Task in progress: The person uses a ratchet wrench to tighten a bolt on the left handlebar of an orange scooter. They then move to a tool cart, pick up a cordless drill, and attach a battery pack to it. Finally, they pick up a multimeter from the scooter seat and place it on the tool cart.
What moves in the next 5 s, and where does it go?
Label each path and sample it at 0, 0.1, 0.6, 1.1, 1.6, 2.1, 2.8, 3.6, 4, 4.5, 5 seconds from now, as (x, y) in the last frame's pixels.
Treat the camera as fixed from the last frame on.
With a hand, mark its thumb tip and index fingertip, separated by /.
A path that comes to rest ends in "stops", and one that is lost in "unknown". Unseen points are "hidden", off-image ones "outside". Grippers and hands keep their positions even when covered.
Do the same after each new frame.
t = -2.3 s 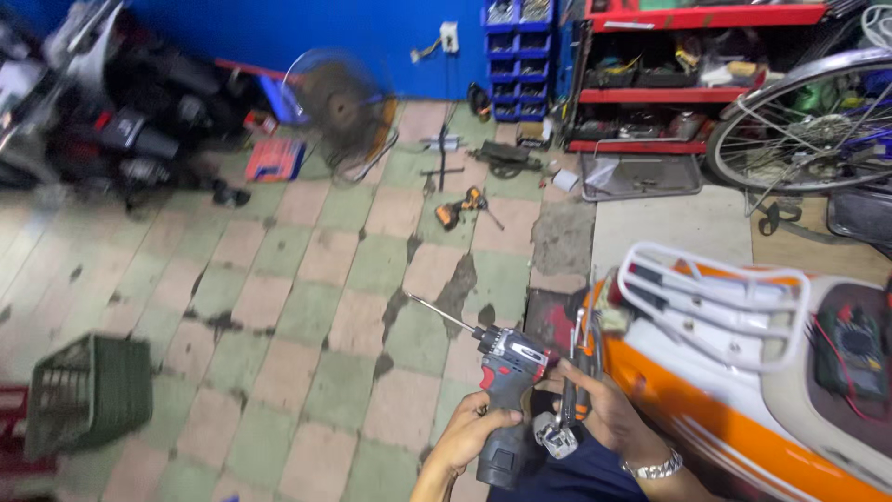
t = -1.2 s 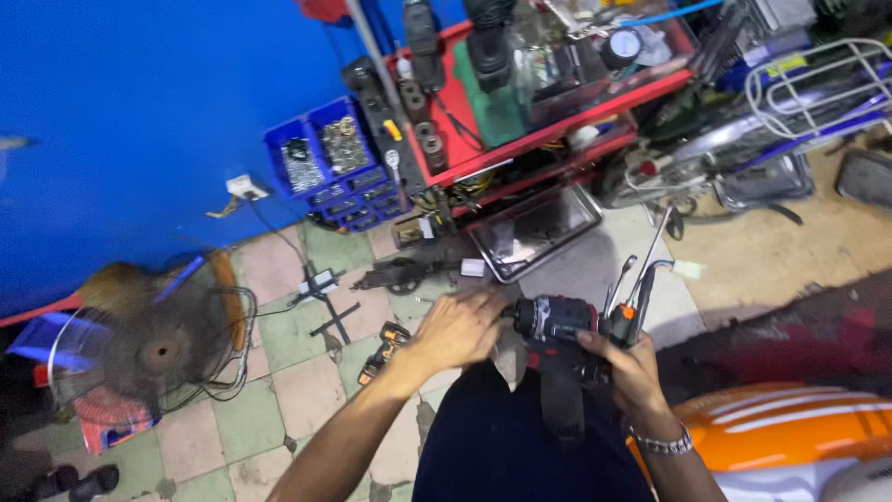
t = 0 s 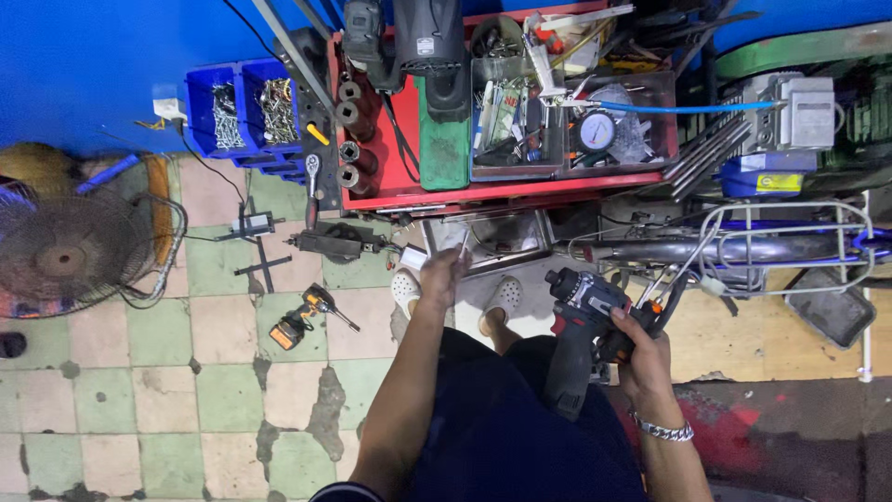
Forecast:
small grey and red cordless driver: (578, 335) (587, 335) (618, 329) (587, 357) (555, 344) (558, 354) (544, 335) (550, 318) (564, 283) (528, 287) (556, 289)
long screwdriver bit: (464, 244) (475, 252) hidden hidden hidden hidden hidden (491, 214) (490, 221) (489, 229) (488, 238)
orange and black screwdriver: (655, 307) (664, 307) (707, 318) (642, 384) (565, 378) (569, 396) (562, 376) (615, 328) (626, 269) (609, 281) (634, 284)
small steel spanner: (651, 289) (660, 289) (704, 302) (649, 370) (571, 371) (577, 390) (570, 370) (617, 308) (623, 251) (609, 262) (634, 267)
handlebar switch with black cable and white plug: (669, 307) (680, 307) (716, 328) (651, 391) (568, 383) (572, 403) (566, 382) (626, 330) (632, 280) (619, 286) (644, 289)
left hand: (457, 246)/(462, 245) (475, 257)/(482, 250) (471, 271)/(480, 265) (486, 301)/(490, 302) (504, 294)/(505, 279) (501, 315)/(493, 311) (491, 318)/(497, 307) (496, 211)/(497, 211) (506, 242)/(511, 241) (478, 202)/(483, 203) (487, 230)/(488, 232)
right hand: (617, 315)/(616, 314) (627, 314)/(626, 314) (666, 323)/(663, 319) (613, 371)/(611, 365) (548, 364)/(549, 365) (549, 376)/(549, 377) (546, 365)/(548, 358) (577, 336)/(578, 317) (586, 286)/(585, 273) (570, 287)/(571, 282) (596, 290)/(593, 282)

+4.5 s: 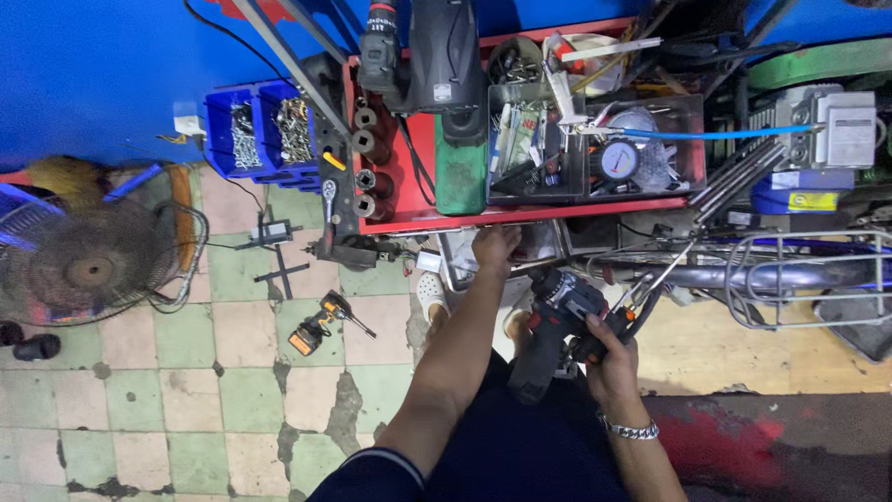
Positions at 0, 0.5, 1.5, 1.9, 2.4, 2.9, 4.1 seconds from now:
small grey and red cordless driver: (551, 328) (578, 329) (534, 307) (425, 248) (411, 181) (427, 184) (414, 176)
orange and black screwdriver: (631, 312) (657, 316) (614, 279) (521, 171) (524, 177) (564, 231) (606, 276)
small steel spanner: (631, 293) (657, 299) (612, 263) (589, 250) (561, 234) (533, 219) (596, 259)
handlebar switch with black cable and white plug: (641, 318) (668, 321) (577, 318) (499, 232) (476, 235) (518, 283) (560, 323)
left hand: (497, 221)/(501, 220) (505, 249)/(507, 250) (520, 342)/(526, 313) (451, 289)/(435, 260) (447, 214)/(427, 205) (458, 185)/(430, 193) (548, 183)/(537, 172)
right hand: (591, 318)/(592, 311) (618, 321)/(615, 312) (574, 290)/(573, 276) (485, 177)/(492, 173) (482, 185)/(486, 179) (531, 238)/(531, 230) (575, 285)/(575, 269)

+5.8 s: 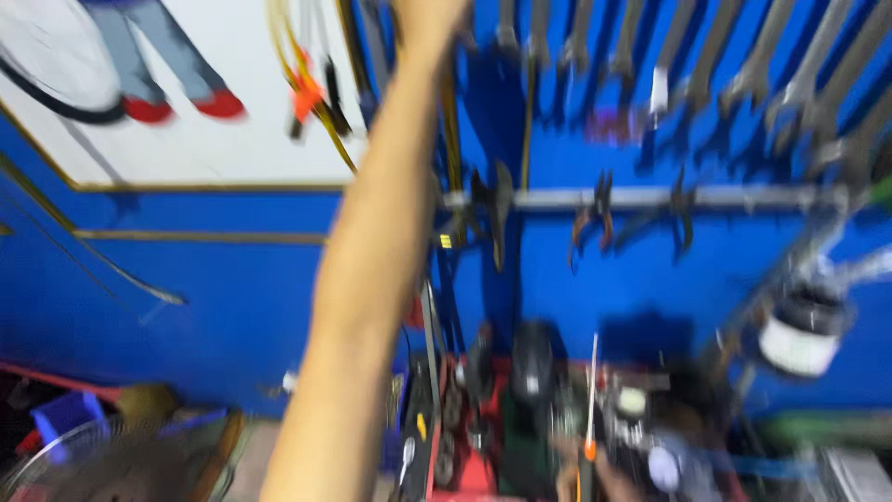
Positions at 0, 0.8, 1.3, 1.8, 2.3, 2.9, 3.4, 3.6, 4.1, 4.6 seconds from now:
orange and black screwdriver: (588, 452) (352, 482) (375, 382) (412, 381) stops
handlebar switch with black cable and white plug: hidden (506, 488) outside outside outside outside hidden hidden hidden hidden
left hand: outside (359, 464)/(357, 464) (383, 377)/(376, 374) (400, 385)/(389, 371) outside outside outside outside outside outside
right hand: (599, 446)/(561, 439) outside outside outside outside outside outside outside outside (514, 394)/(524, 384)

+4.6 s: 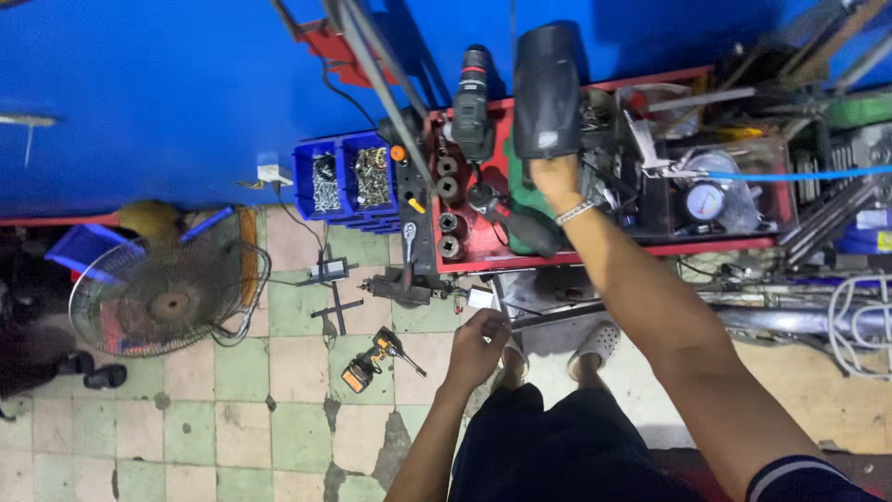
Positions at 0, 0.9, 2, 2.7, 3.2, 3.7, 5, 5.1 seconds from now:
black cordless blower: (546, 95) (763, 438) (649, 44) (601, 93) hidden hidden hidden hidden
black battery pack with orange lettering: hidden (597, 401) (498, 406) (487, 398) (391, 474) (344, 423) (329, 376) (329, 376)
black battery pack with orange label: (358, 375) (358, 375) (358, 375) (358, 375) (358, 375) (358, 375) (360, 422) (364, 426)
orange and black impact wrench: (385, 346) (385, 346) (385, 346) (385, 346) (385, 346) (385, 346) (383, 384) (394, 387)
left hand: (504, 326)/(503, 318) (586, 404)/(601, 366) (454, 401)/(479, 386) (452, 396)/(474, 376) (382, 469)/(414, 446) (352, 439)/(348, 429) (366, 425)/(382, 414) (366, 424)/(382, 417)
right hand: (528, 136)/(541, 119) (662, 414)/(658, 396) (704, 4)/(649, 6) unknown

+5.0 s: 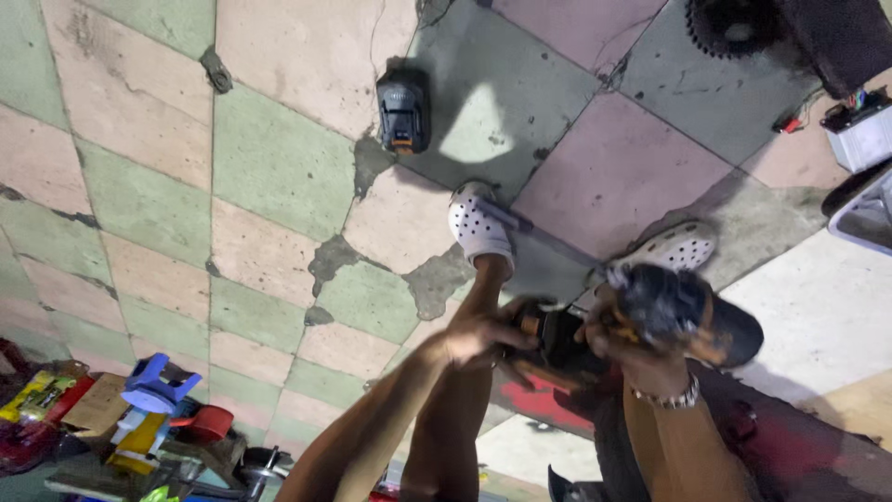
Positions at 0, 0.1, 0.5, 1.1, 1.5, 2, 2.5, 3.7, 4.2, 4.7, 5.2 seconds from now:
black battery pack with orange lettering: (403, 110) (403, 110) (403, 110) (403, 110) (450, 165) (559, 304) (589, 299) (575, 222) hidden hidden hidden
black battery pack with orange label: (537, 342) (537, 346) (505, 314) (535, 122) (535, 122) (535, 122) (535, 122) (570, 232) outside hidden hidden
orange and black impact wrench: (669, 314) (677, 322) (739, 313) (711, 252) (735, 247) (751, 254) (744, 251) (580, 287) (626, 316) (694, 359) (802, 428)
left hand: (533, 336)/(552, 305) (536, 338)/(547, 308) (479, 311)/(483, 280) (450, 134)/(400, 143) (456, 200)/(419, 151) (561, 315)/(572, 247) (583, 283)/(575, 221) (590, 261)/(547, 227) outside unknown
right hand: (599, 339)/(600, 299) (600, 347)/(599, 316) (703, 301)/(664, 302) (653, 268)/(641, 242) (662, 264)/(655, 239) (664, 280)/(660, 267) (655, 277)/(665, 244) (556, 297)/(556, 285) outside unknown

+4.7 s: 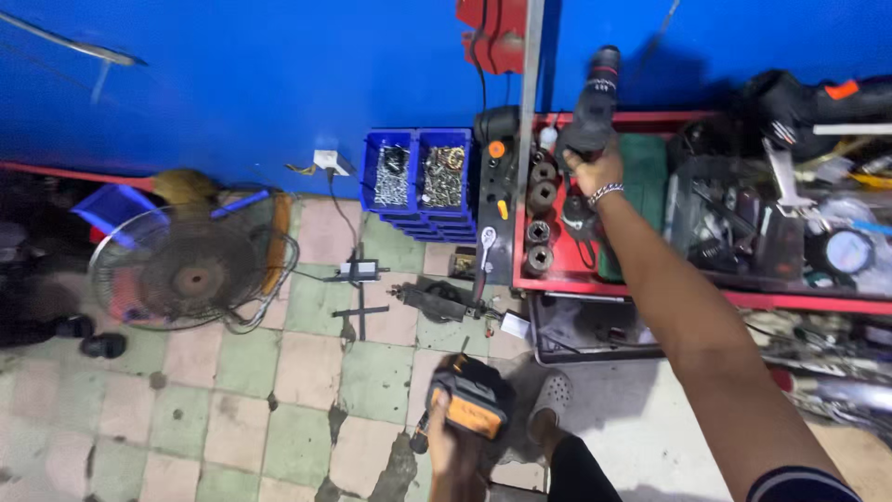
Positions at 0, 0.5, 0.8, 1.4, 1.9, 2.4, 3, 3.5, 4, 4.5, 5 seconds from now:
small grey and red cordless driver: (585, 230) (585, 230) (585, 230) (585, 230) (585, 230) (585, 230) (606, 233) (584, 246) (581, 291) (646, 215) (658, 200)
black battery pack with orange label: (471, 397) (503, 386) (532, 328) (661, 331) (630, 348) (670, 405) (724, 367) (661, 230) hidden hidden hidden
black cordless drill with red ring: (592, 109) (698, 87) (810, 173) (853, 294) outside outside (870, 312) (744, 166) (596, 113) (585, 126) (585, 126)
left hand: (441, 395)/(454, 370) (483, 378)/(488, 354) (529, 336)/(515, 284) (630, 407)/(704, 378) (632, 315)/(614, 280) (671, 383)/(660, 326) (645, 245)/(607, 257) (611, 267)/(580, 267) (593, 326)/(575, 310) (652, 274)/(626, 241) (640, 268)/(614, 253)
right hand: (568, 152)/(594, 131) (649, 137)/(670, 116) (770, 214)/(755, 203) (813, 306)/(793, 293) (860, 344)/(846, 314) (833, 341)/(824, 318) (786, 327)/(805, 313) (682, 199)/(699, 182) (572, 145)/(580, 134) (680, 220)/(719, 190) (656, 365)/(650, 344)

